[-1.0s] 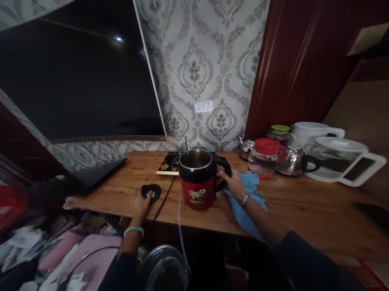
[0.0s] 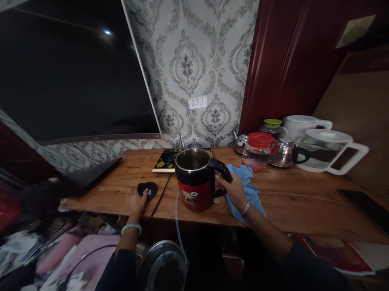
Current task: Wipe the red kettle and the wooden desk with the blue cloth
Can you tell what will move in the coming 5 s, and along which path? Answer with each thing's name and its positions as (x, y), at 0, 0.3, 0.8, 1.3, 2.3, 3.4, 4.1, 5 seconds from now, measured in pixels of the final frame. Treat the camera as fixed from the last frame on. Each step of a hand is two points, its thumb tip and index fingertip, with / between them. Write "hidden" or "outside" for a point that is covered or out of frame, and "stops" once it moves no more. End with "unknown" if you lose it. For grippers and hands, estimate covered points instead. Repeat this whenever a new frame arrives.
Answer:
black round kettle lid: (148, 190) (147, 192) (145, 191) (143, 191) (192, 158) hidden (195, 159) (190, 158)
right hand: (215, 175)/(220, 181) (218, 173)/(223, 179) (218, 174)/(221, 178) (218, 174)/(218, 174) stops

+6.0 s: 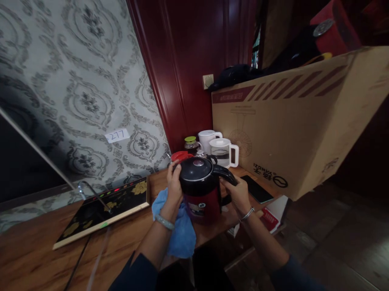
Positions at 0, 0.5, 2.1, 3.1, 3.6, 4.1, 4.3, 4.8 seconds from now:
red kettle with black handle: (201, 192) (207, 185) (214, 171) (212, 174) stops
black round kettle lid: (196, 168) (203, 163) (208, 152) (207, 157) stops
blue cloth: (177, 228) (177, 228) (173, 222) (146, 243) (138, 259) (166, 250) (168, 236) (177, 214)
left hand: (179, 165)/(179, 161) (189, 160)/(187, 157) (189, 218)/(182, 197) (151, 251)/(149, 240) (120, 279)/(114, 261) (128, 266)/(127, 250) (137, 253)/(135, 239) (142, 251)/(138, 240)
right hand: (220, 178)/(221, 180) (225, 171)/(225, 174) (231, 163)/(236, 160) (184, 231)/(183, 228) (119, 269)/(119, 243) (161, 257)/(152, 247) (164, 218)/(162, 205) (171, 214)/(172, 200)

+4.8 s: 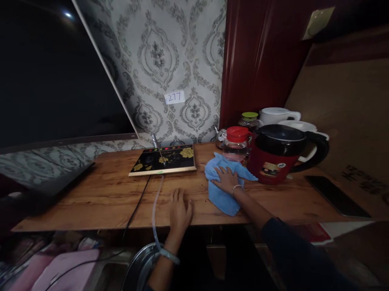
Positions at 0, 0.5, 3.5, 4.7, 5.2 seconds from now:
blue cloth: (226, 183) (240, 206) (115, 183) (98, 217) (166, 202)
left hand: (187, 199)/(184, 190) (193, 203)/(191, 194) (131, 183)/(135, 176) (88, 225)/(91, 218) (156, 202)/(157, 186)
right hand: (212, 180)/(214, 169) (227, 208)/(225, 195) (213, 217)/(203, 203) (205, 208)/(200, 200) (214, 197)/(211, 187)

